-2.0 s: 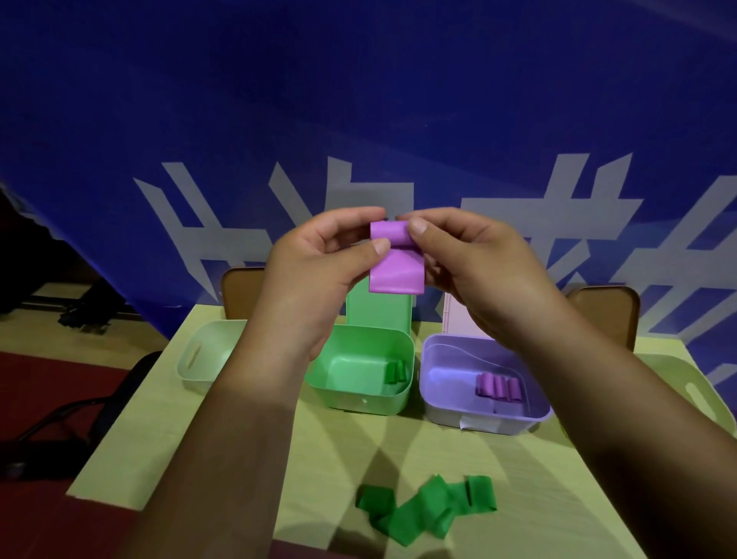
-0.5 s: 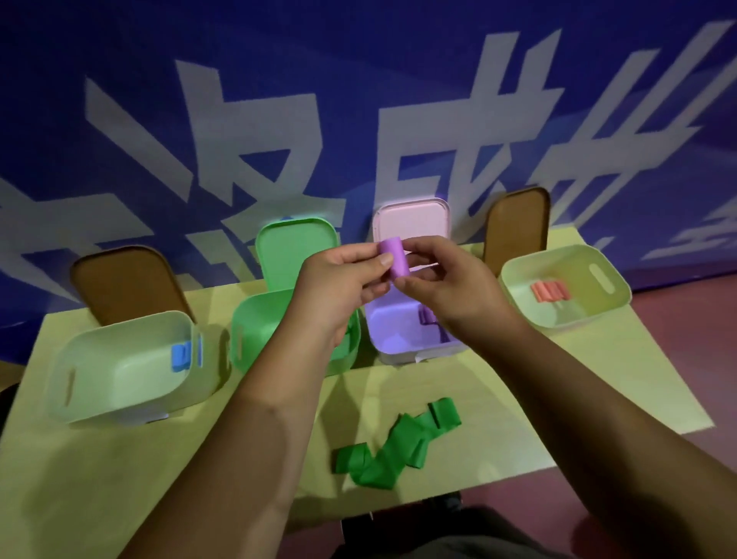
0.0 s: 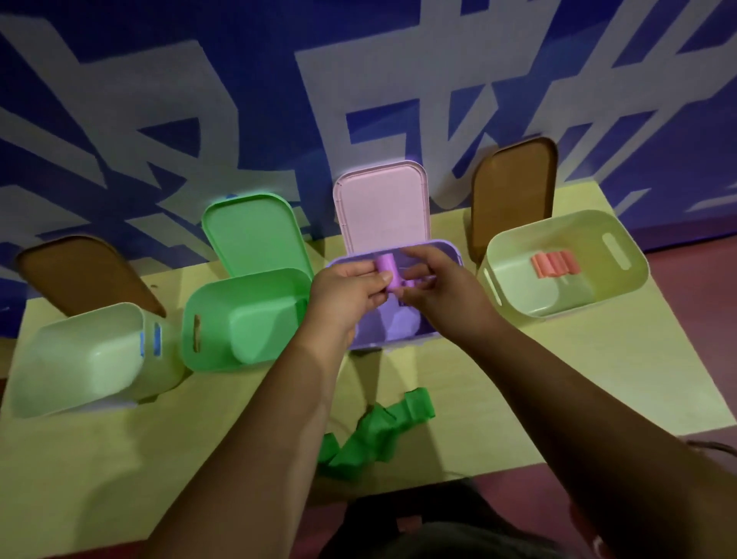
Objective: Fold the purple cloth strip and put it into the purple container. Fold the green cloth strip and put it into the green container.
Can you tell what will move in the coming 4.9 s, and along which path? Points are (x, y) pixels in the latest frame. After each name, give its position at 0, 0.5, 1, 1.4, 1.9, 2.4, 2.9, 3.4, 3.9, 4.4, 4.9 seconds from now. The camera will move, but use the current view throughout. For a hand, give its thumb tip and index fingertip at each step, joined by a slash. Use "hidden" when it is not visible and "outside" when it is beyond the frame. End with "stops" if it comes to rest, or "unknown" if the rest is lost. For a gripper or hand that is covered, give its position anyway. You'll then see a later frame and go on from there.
purple cloth strip: (388, 272) (392, 289) (392, 288) (392, 294) stops
green cloth strip: (354, 451) (354, 451) (354, 451) (354, 451) (354, 451) (365, 417) (338, 403) (295, 308) (318, 184) (400, 172) (331, 151)
left hand: (387, 281)/(382, 269) (395, 294)/(392, 294) (385, 289)/(384, 291) (382, 296)/(393, 293) (372, 421)/(361, 410) (353, 450)/(356, 433) (317, 397)/(327, 388) (247, 292)/(264, 266) (256, 31)/outside outside outside
right hand: (399, 289)/(404, 253) (447, 284)/(432, 274) (446, 285)/(432, 277) (434, 296)/(425, 297) (391, 403)/(384, 405) (391, 432)/(390, 421) (345, 413)/(347, 403) (312, 295)/(323, 311) (341, 52)/(384, 83) outside/(442, 8) (304, 5)/outside

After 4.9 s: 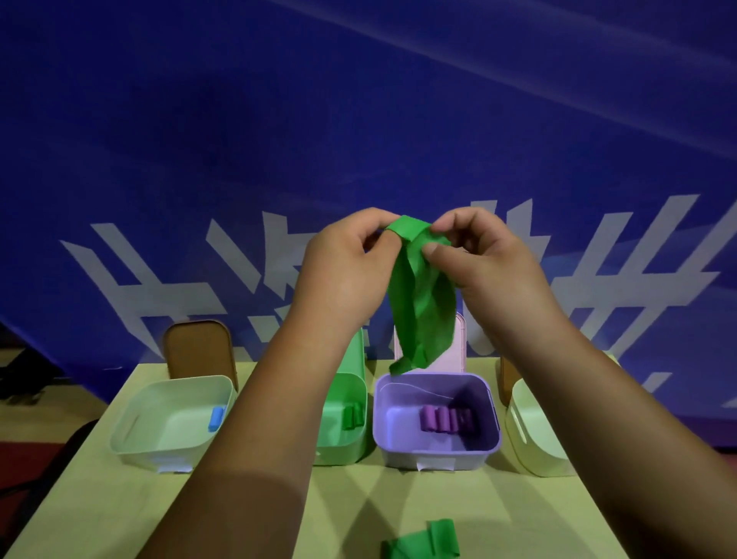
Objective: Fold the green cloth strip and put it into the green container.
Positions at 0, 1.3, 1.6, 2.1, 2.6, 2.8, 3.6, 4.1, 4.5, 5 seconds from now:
green cloth strip: (419, 294) (279, 311) (292, 334) (292, 313) (295, 323) (293, 312) (287, 324) (283, 327) stops
left hand: (394, 229)/(411, 228) (249, 267)/(266, 261) (253, 285)/(261, 264) (259, 257)/(270, 250) (252, 238)/(262, 227) (253, 236)/(261, 226) (235, 234)/(246, 233) (232, 233)/(243, 232) (236, 240)/(245, 238) (239, 247)/(246, 238)
right hand: (430, 249)/(433, 234) (277, 291)/(281, 289) (288, 274)/(283, 273) (294, 263)/(296, 263) (292, 234)/(284, 233) (290, 232)/(283, 233) (278, 235)/(272, 239) (274, 240)/(274, 245) (271, 247)/(271, 249) (270, 238)/(273, 248)

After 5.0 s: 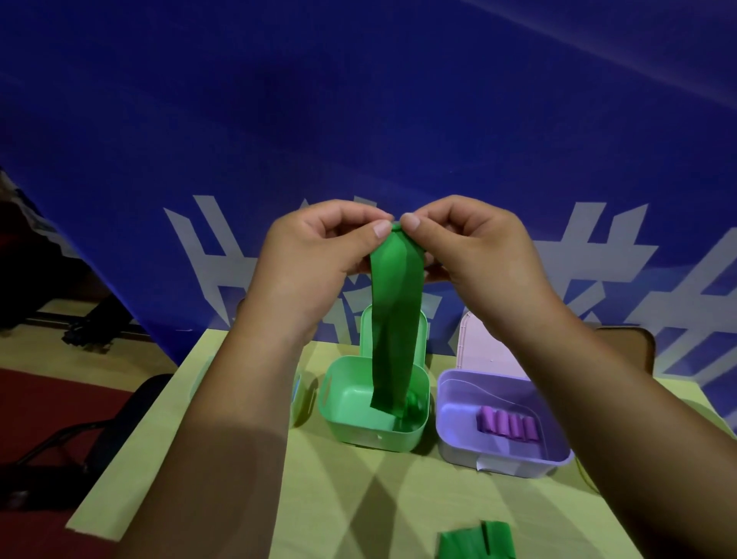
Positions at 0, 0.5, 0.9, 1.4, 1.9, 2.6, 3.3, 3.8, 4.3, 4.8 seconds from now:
green cloth strip: (395, 313) (400, 307) (389, 315) (387, 306) (386, 295) (393, 288) (399, 296) (391, 293) (404, 292) (416, 295)
left hand: (379, 229)/(385, 221) (380, 239)/(385, 214) (374, 246)/(376, 215) (370, 234)/(371, 222) (371, 232)/(369, 211) (374, 229)/(374, 216) (381, 241)/(379, 218) (376, 233)/(374, 215) (379, 232)/(379, 216) (401, 242)/(395, 215)
right hand: (410, 223)/(408, 233) (404, 226)/(400, 227) (395, 230)/(391, 237) (394, 236)/(392, 229) (402, 225)/(395, 221) (402, 223)/(397, 213) (404, 228)/(399, 224) (402, 226)/(397, 224) (407, 223)/(405, 220) (424, 221)/(424, 218)

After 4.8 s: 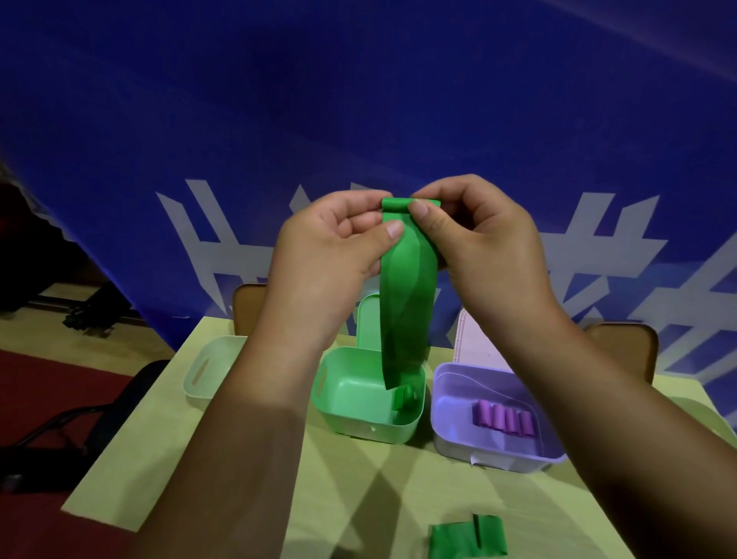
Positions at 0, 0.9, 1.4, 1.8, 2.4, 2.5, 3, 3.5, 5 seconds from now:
green cloth strip: (408, 288) (374, 288) (376, 303) (387, 296) (384, 294) (386, 294) (398, 294) (436, 290) (548, 317)
left hand: (393, 232)/(388, 202) (366, 234)/(367, 209) (365, 240)/(366, 215) (365, 244)/(362, 216) (376, 248)/(374, 225) (377, 249)/(373, 224) (391, 255)/(393, 234) (421, 252)/(417, 236) (528, 284)/(513, 268)
right hand: (418, 209)/(418, 206) (398, 225)/(394, 230) (392, 241)/(390, 234) (393, 236)/(395, 234) (404, 233)/(402, 236) (405, 238)/(401, 240) (420, 242)/(414, 238) (452, 245)/(447, 231) (556, 278)/(544, 261)

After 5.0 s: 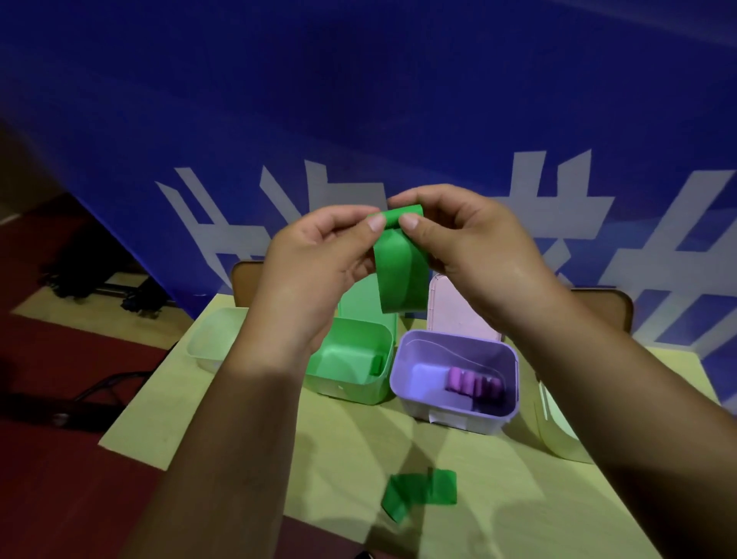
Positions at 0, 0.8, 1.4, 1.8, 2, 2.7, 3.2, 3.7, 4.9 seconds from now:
green cloth strip: (402, 259) (367, 279) (292, 262) (275, 262) (278, 255) (278, 245) (293, 232) (311, 243) (365, 352)
left hand: (376, 229)/(374, 218) (352, 256)/(348, 226) (274, 249)/(275, 218) (261, 249)/(256, 219) (261, 250)/(260, 221) (260, 244)/(261, 223) (277, 239)/(284, 225) (307, 249)/(305, 227) (366, 347)/(361, 345)
right hand: (405, 224)/(394, 208) (380, 232)/(373, 230) (302, 231)/(298, 223) (289, 224)/(287, 222) (294, 232)/(289, 221) (288, 233)/(283, 214) (303, 231)/(302, 218) (320, 253)/(325, 234) (386, 343)/(375, 338)

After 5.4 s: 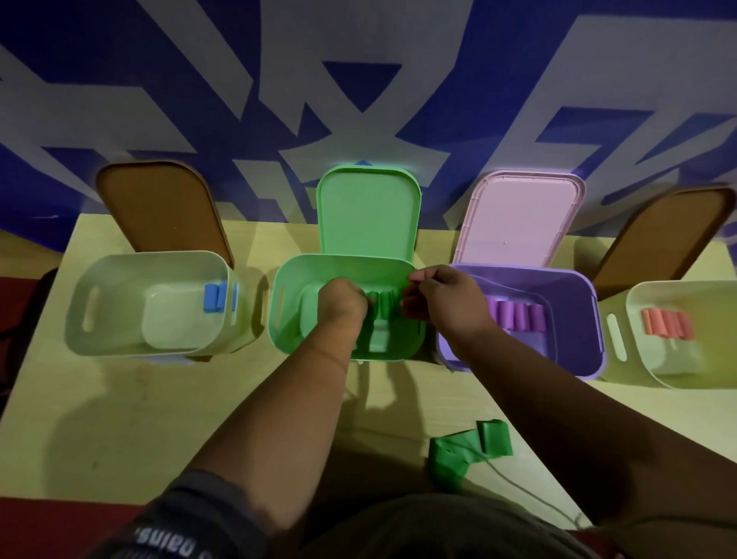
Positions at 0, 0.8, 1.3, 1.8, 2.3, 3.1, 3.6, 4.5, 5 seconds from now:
green cloth strip: (465, 448) (465, 448) (478, 445) (477, 454) (513, 393) (710, 284) (633, 284) (611, 330) (560, 312)
left hand: (360, 294)/(361, 298) (451, 361)/(457, 366) (461, 458)/(454, 434) (463, 449)/(470, 427) (504, 389)/(499, 373) (700, 133)/(709, 91) (663, 289)/(500, 265) (507, 274)/(512, 133) (626, 153)/(632, 91)
right hand: (428, 290)/(413, 286) (500, 389)/(485, 401) (502, 432)/(495, 429) (506, 427)/(500, 429) (547, 357)/(543, 363) outside (702, 226)/(694, 253) (662, 143)/(542, 192) (634, 172)/(555, 209)

